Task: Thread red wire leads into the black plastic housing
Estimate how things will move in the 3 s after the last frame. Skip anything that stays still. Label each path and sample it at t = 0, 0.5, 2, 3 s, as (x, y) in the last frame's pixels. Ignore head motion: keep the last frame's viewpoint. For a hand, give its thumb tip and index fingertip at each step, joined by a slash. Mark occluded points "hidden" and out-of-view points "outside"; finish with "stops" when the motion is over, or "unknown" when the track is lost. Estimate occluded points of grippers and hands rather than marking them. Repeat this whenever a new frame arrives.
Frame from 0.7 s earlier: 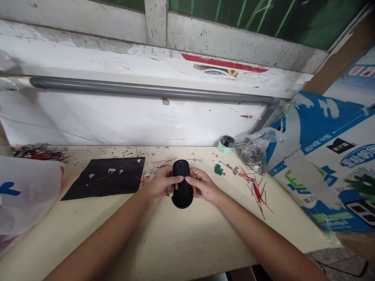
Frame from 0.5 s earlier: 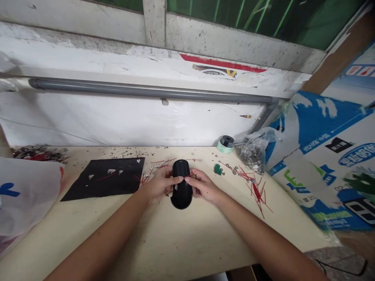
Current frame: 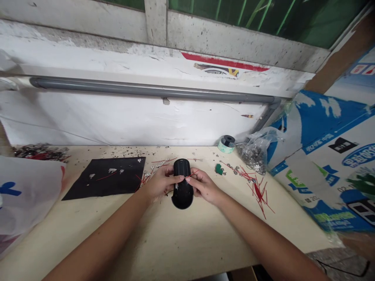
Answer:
left hand: (187, 178)/(184, 175) (188, 180)/(187, 175) (183, 172)/(183, 169) (182, 170)/(188, 173)
right hand: (186, 177)/(187, 179) (186, 179)/(186, 178) (192, 170)/(193, 176) (195, 173)/(195, 179)

